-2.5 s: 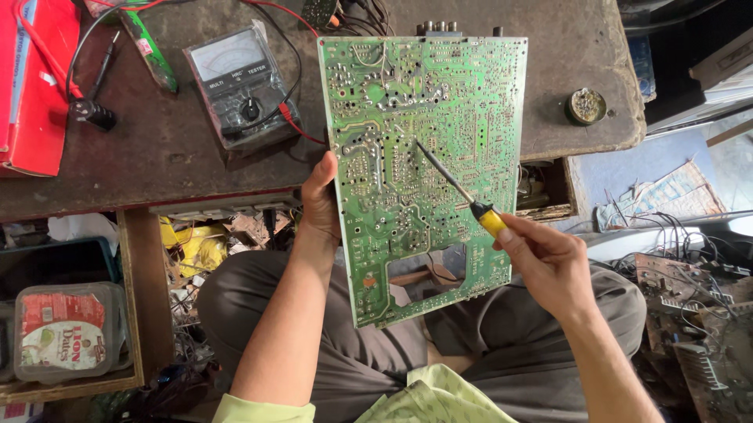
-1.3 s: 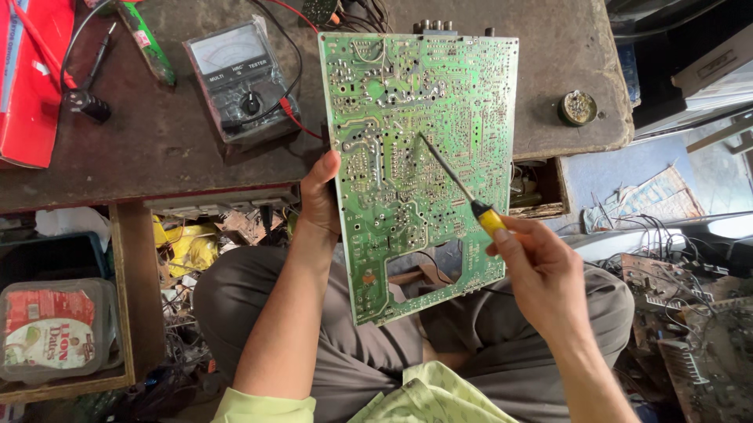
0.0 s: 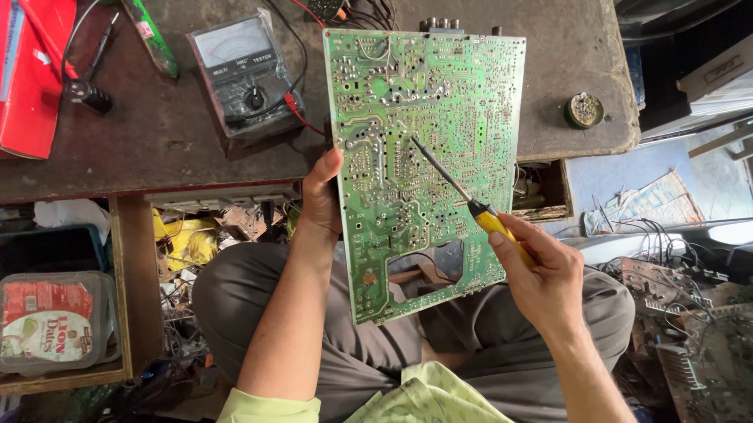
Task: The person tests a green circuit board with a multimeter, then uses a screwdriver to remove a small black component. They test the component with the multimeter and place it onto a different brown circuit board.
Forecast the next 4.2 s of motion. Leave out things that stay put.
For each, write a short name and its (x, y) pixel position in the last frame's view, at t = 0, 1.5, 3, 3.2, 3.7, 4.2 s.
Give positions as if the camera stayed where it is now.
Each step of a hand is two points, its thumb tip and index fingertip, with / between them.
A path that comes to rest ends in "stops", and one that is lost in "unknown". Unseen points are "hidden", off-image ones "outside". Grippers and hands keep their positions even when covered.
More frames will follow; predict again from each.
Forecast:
yellow-handled soldering iron: (482, 214) (478, 214) (493, 212) (493, 212) (498, 212) (611, 187)
right hand: (498, 237)/(505, 214) (495, 234)/(489, 216) (509, 236)/(513, 214) (511, 234)/(512, 213) (515, 238)/(521, 211) (603, 213)/(612, 190)

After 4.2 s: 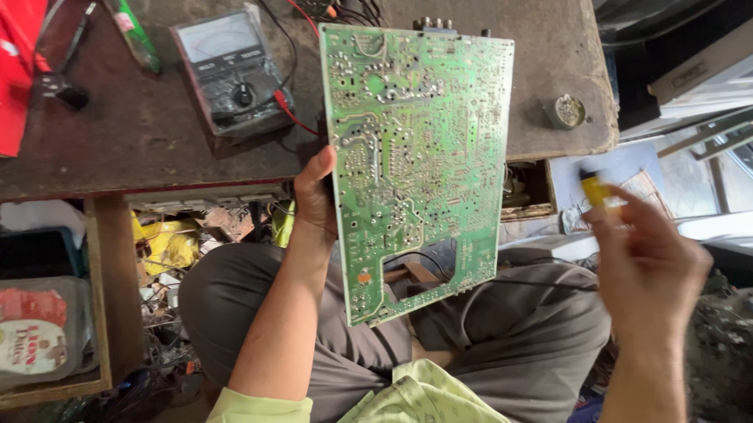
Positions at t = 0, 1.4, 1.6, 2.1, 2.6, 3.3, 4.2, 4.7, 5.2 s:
large green circuit board: (416, 168) (422, 167) (421, 168) (420, 168) (427, 169) (431, 171) (427, 154) (418, 136) (418, 136)
yellow-handled soldering iron: (593, 186) (499, 200) (499, 193) (498, 191) (530, 180) (454, 287) (445, 256) (565, 219) (632, 164)
small black capacitor: hidden hidden hidden hidden hidden hidden (356, 127) (387, 135) (437, 108)
left hand: (325, 151)/(366, 136) (331, 153)/(370, 138) (330, 153)/(369, 137) (331, 151)/(369, 135) (332, 151)/(376, 139) (328, 105)/(385, 99) (373, 133)/(347, 100) (403, 140)/(390, 121) (442, 114)/(440, 98)
right hand: (586, 210)/(594, 188) (519, 229)/(520, 206) (526, 229)/(520, 206) (523, 225)/(518, 199) (543, 214)/(550, 188) (434, 324)/(453, 295) (410, 288)/(436, 263) (554, 233)/(566, 215) (616, 201)/(625, 177)

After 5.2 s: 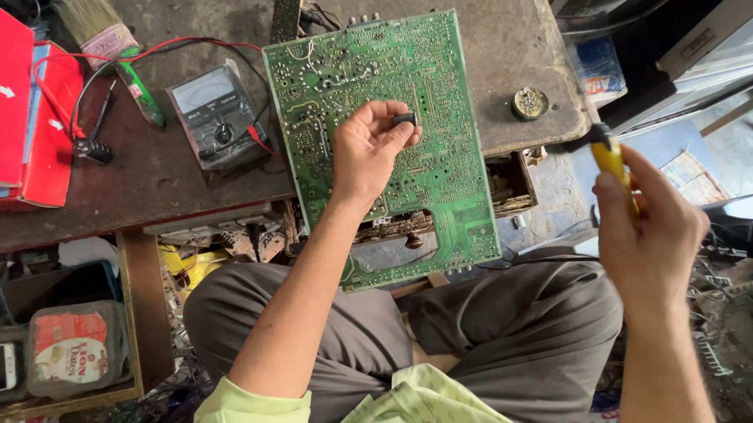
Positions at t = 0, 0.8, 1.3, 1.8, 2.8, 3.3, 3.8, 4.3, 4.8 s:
yellow-handled soldering iron: (604, 146) (493, 208) (489, 204) (503, 192) (488, 197) (635, 160) (605, 151) (550, 143) (454, 170)
small black capacitor: (405, 120) (407, 125) (410, 128) (408, 129) (412, 131) (406, 130) (333, 131) (341, 100) (331, 108)
left hand: (410, 125)/(407, 110) (403, 129)/(401, 130) (409, 136)/(405, 138) (408, 138)/(401, 138) (416, 144)/(406, 144) (411, 140)/(399, 138) (335, 142)/(322, 132) (343, 108)/(332, 97) (337, 115)/(327, 108)
right hand: (593, 186)/(601, 159) (503, 233)/(515, 208) (499, 227)/(510, 202) (512, 214)/(526, 192) (500, 220)/(510, 196) (610, 179)/(612, 165) (613, 170)/(623, 150) (565, 192)/(572, 164) (471, 187)/(479, 165)

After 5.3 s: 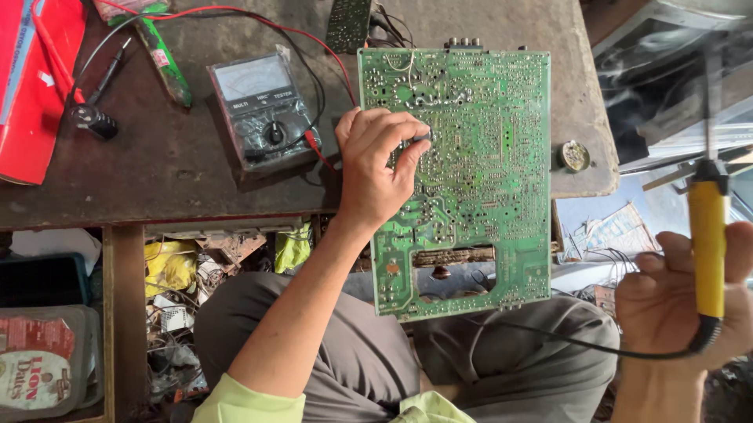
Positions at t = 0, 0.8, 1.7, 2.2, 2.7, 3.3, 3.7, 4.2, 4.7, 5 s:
yellow-handled soldering iron: (708, 194) (440, 266) hidden hidden hidden hidden hidden hidden hidden hidden
small black capacitor: (422, 136) (186, 135) hidden hidden hidden hidden hidden hidden hidden hidden
red and black multimeter probes: (87, 71) (87, 71) hidden hidden hidden (508, 343) (500, 322) (503, 396) (383, 376) (427, 353)
left hand: (427, 144)/(422, 133) (155, 114)/(167, 102) unknown
right hand: (698, 260)/(728, 226) (426, 254)/(422, 253) (410, 271)/(404, 247) (459, 322)/(456, 305) (554, 328)/(536, 310) (540, 255)/(493, 278) (485, 321)/(448, 314) (418, 419)/(442, 379) outside/(378, 409) outside

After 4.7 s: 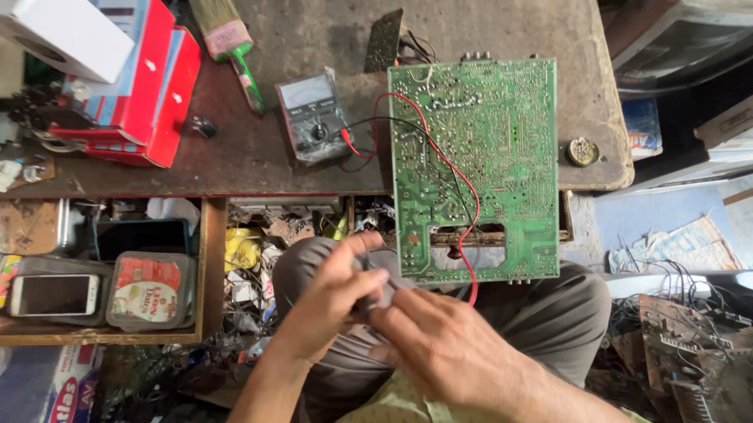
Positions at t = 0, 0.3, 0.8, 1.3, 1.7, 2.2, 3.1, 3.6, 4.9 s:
small black capacitor: hidden hidden hidden hidden (425, 183) (442, 181) (425, 182) (444, 185) (442, 185)
red and black multimeter probes: (382, 308) (425, 303) (478, 297) (516, 293) (598, 261) (582, 298) (474, 292) (508, 260) (490, 247)
left hand: (379, 273)/(380, 243) outside (451, 346)/(457, 268) (492, 310)/(484, 235) (429, 183)/(437, 173) (454, 183)/(445, 178) (431, 182)/(433, 177) (436, 186)/(439, 173) (438, 184)/(444, 175)
right hand: (381, 362)/(378, 332) outside (466, 310)/(444, 314) (503, 300)/(494, 294) (599, 240)/(581, 231) (592, 278)/(575, 281) (456, 295)/(452, 279) (495, 251)/(487, 250) (476, 236)/(465, 235)

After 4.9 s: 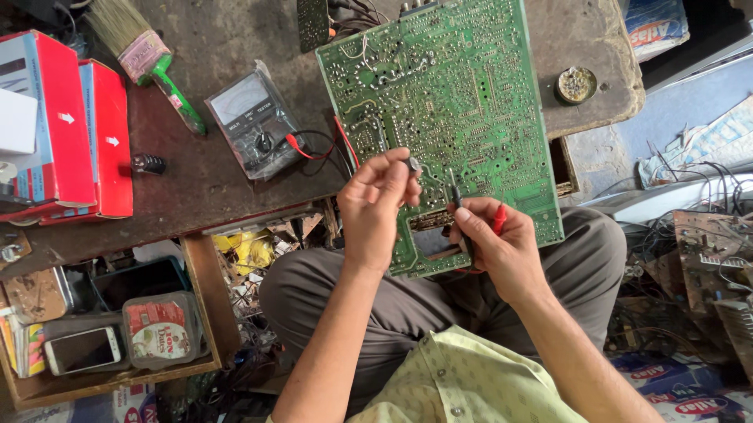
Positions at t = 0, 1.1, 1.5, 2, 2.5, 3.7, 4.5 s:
small black capacitor: (411, 166) (398, 175) (398, 183) (388, 178) (386, 184) (382, 186) (378, 185)
red and black multimeter probes: (480, 221) (464, 218) (472, 212) (473, 216) (472, 216) (461, 223) (462, 227)
left hand: (405, 166)/(411, 154) (395, 182)/(405, 162) (410, 191)/(405, 170) (395, 188)/(387, 166) (393, 188)/(356, 143) (376, 189)/(392, 173) (393, 189)/(389, 172)
right hand: (463, 211)/(453, 210) (445, 215)/(440, 215) (456, 207)/(448, 204) (458, 209)/(450, 205) (457, 211)/(450, 207) (439, 223)/(441, 212) (441, 225)/(443, 215)

